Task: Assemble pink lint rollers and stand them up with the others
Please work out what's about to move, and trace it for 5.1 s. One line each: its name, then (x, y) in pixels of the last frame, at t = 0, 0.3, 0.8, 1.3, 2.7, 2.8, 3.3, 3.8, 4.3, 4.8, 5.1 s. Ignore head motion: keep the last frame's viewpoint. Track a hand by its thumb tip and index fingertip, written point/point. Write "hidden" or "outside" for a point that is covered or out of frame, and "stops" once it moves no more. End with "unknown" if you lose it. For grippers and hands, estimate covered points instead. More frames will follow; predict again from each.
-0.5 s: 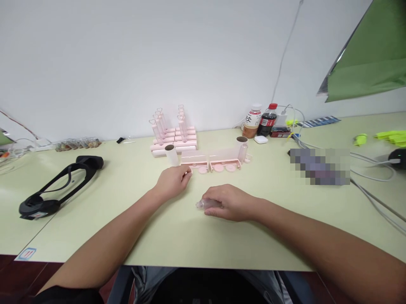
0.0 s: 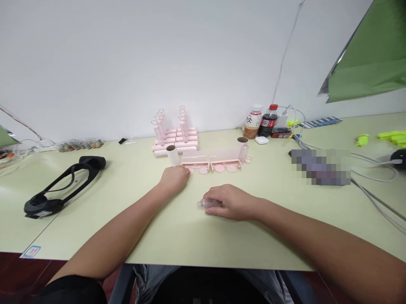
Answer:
clear roller handle with pink loop: (210, 203) (210, 203) (210, 204) (211, 202) (204, 181) (205, 180) (165, 156) (172, 159) (174, 159) stops
left hand: (188, 173)/(184, 181) (186, 173)/(186, 178) (188, 170)/(184, 162) (190, 169)/(185, 175) (194, 168)/(187, 184) (191, 165)/(185, 181) (163, 153)/(158, 164) (172, 155)/(169, 159) (177, 159)/(173, 160) (181, 164)/(177, 164) (180, 165)/(176, 170)
right hand: (207, 213)/(206, 206) (207, 213)/(206, 206) (207, 213)/(206, 207) (207, 210)/(210, 207) (210, 191)/(216, 190) (212, 188)/(217, 189) (214, 182)/(218, 179) (211, 190)/(214, 185) (209, 195)/(215, 190) (209, 191)/(220, 190) (209, 192)/(223, 193)

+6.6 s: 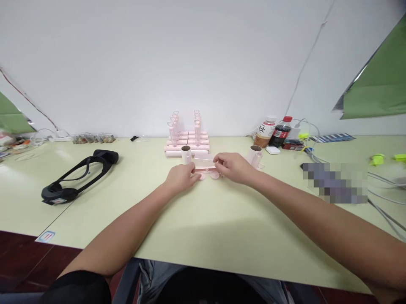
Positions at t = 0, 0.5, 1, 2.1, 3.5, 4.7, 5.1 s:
pink roller frame: hidden hidden hidden hidden hidden (228, 158) (294, 142)
clear roller handle with pink loop: hidden hidden hidden hidden (198, 134) (249, 144) (316, 141)
white lint paper roll: hidden hidden hidden hidden hidden (219, 160) (282, 146)
translucent roller cover: hidden hidden hidden hidden hidden (218, 167) (269, 180)
left hand: (198, 174)/(191, 175) (201, 179)/(197, 176) (201, 176)/(197, 177) (220, 201)/(218, 190) (180, 169)/(181, 164) (227, 168)/(221, 156) (255, 193)/(254, 171)
right hand: (217, 165)/(214, 166) (209, 163)/(209, 156) (213, 167)/(213, 164) (220, 194)/(212, 181) (205, 144)/(199, 140) (240, 150)/(241, 145) (305, 139)/(311, 135)

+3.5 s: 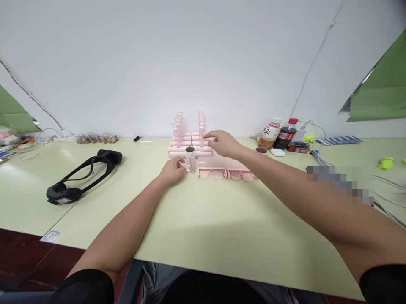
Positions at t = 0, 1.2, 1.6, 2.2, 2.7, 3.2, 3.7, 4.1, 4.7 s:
pink roller frame: hidden (234, 160) (303, 144) (291, 148) (287, 150) (270, 154) (234, 184) (246, 212) (251, 223)
clear roller handle with pink loop: (202, 135) (257, 146) (329, 143) (315, 144) (311, 146) (293, 149) hidden hidden hidden
white lint paper roll: hidden (224, 162) (288, 148) (276, 152) (273, 154) (254, 157) (222, 188) (234, 212) (236, 222)
translucent roller cover: hidden (225, 170) (273, 183) (257, 183) (253, 178) (248, 176) stops
left hand: (183, 170)/(184, 165) (233, 170)/(226, 158) (261, 196)/(260, 174) (248, 189)/(249, 178) (244, 186)/(247, 174) (245, 176)/(241, 157) (232, 197)/(228, 179) (244, 226)/(240, 207) (247, 238)/(242, 218)
right hand: (209, 145)/(203, 141) (246, 152)/(247, 147) (313, 141)/(319, 138) (301, 145)/(304, 141) (297, 146)/(299, 142) (278, 152)/(279, 145) (241, 198)/(235, 186) (244, 219)/(246, 213) (255, 228)/(257, 226)

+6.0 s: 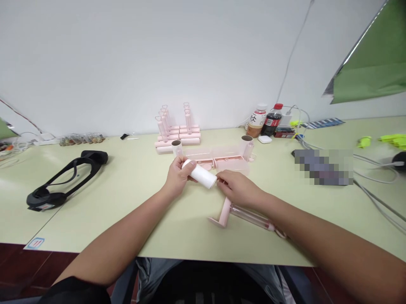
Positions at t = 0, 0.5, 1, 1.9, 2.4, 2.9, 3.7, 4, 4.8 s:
pink roller frame: (225, 210) (225, 210) (225, 210) (225, 210) (225, 210) (225, 210) (225, 210) (225, 210) (274, 115)
clear roller handle with pink loop: (254, 219) (254, 219) (254, 219) (254, 219) (254, 219) (254, 219) (254, 219) (255, 217) (288, 153)
white lint paper roll: (200, 174) (201, 174) (203, 175) (206, 173) (218, 173) (257, 154) (261, 157) stops
round pink end cap: (214, 182) (215, 180) (218, 180) (224, 189) (212, 203) (212, 203) (215, 202) (216, 201) (238, 191)
round pink end cap: (186, 165) (187, 166) (187, 168) (190, 169) (200, 173) (205, 182) (205, 197) (207, 197) (217, 190)
left hand: (196, 161)/(189, 163) (196, 160)/(190, 164) (198, 162)/(190, 164) (202, 164)/(191, 164) (203, 161)/(206, 169) (211, 184)/(210, 183) (210, 206)/(216, 199) (211, 205)/(217, 196) (238, 185)/(235, 184)
right hand: (220, 182)/(215, 184) (217, 184)/(209, 175) (218, 183)/(210, 176) (215, 180)/(216, 182) (222, 176)/(220, 176) (265, 153)/(268, 156) (264, 147)/(278, 154) (247, 218)/(255, 210) (269, 146)/(272, 149)

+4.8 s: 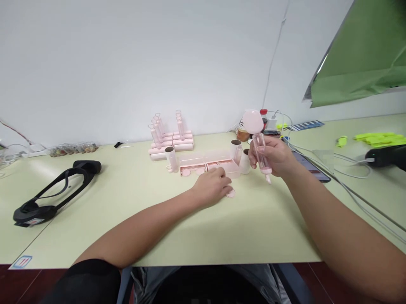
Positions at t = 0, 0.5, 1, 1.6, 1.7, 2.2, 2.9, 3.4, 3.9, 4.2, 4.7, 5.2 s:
pink roller frame: (253, 122) (238, 142) (206, 197) (209, 195) (211, 193) (216, 199) (194, 182) (209, 170) (228, 188) (231, 189) (229, 179) (225, 180)
clear roller handle with pink loop: (262, 156) (246, 158) (219, 190) (222, 189) (225, 186) (229, 190) (231, 180) (212, 215) (212, 231) (213, 226) (219, 210) (217, 207)
round pink end cap: (230, 193) (230, 191) (230, 191) (230, 191) (230, 191) (230, 191) (230, 191) (230, 191) (231, 199) (233, 195) (233, 185) (232, 184)
round pink end cap: (211, 194) (217, 190) (217, 190) (217, 190) (217, 190) (217, 190) (217, 190) (217, 190) (220, 201) (222, 198) (222, 186) (218, 185)
left hand: (230, 187)/(228, 187) (218, 170)/(221, 165) (211, 194)/(214, 193) (212, 189)/(212, 188) (214, 189)/(214, 187) (217, 191)/(217, 190) (197, 179)/(198, 178) (204, 175)/(203, 177) (220, 188)/(216, 190) (223, 188)/(218, 192) (218, 180)/(219, 180) (227, 213)/(213, 208)
right hand: (254, 148)/(258, 151) (235, 163)/(244, 158) (220, 200)/(229, 196) (221, 200)/(227, 196) (224, 199)/(230, 195) (228, 201)/(236, 195) (229, 187)/(241, 188) (213, 218)/(210, 195) (212, 239)/(208, 213) (213, 235)/(205, 211) (217, 218)/(209, 200) (218, 211)/(213, 203)

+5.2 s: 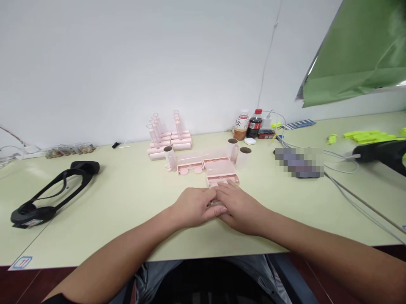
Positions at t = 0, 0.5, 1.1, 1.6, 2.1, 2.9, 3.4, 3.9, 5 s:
clear roller handle with pink loop: (216, 203) (211, 201) (209, 202) (209, 201) (209, 200) (214, 204) (217, 208) (248, 168) (245, 167)
left hand: (225, 209)/(211, 205) (210, 201)/(196, 203) (208, 200)/(194, 201) (208, 200)/(194, 201) (206, 198)/(193, 200) (209, 199)/(193, 208) (221, 213)/(205, 211) (219, 206)/(212, 211) (179, 159)/(177, 163)
right hand: (216, 208)/(212, 200) (219, 213)/(221, 207) (215, 221)/(213, 193) (213, 223)/(211, 193) (216, 220)/(213, 190) (222, 211)/(224, 212) (217, 215)/(220, 212) (243, 171)/(246, 175) (251, 171)/(253, 166)

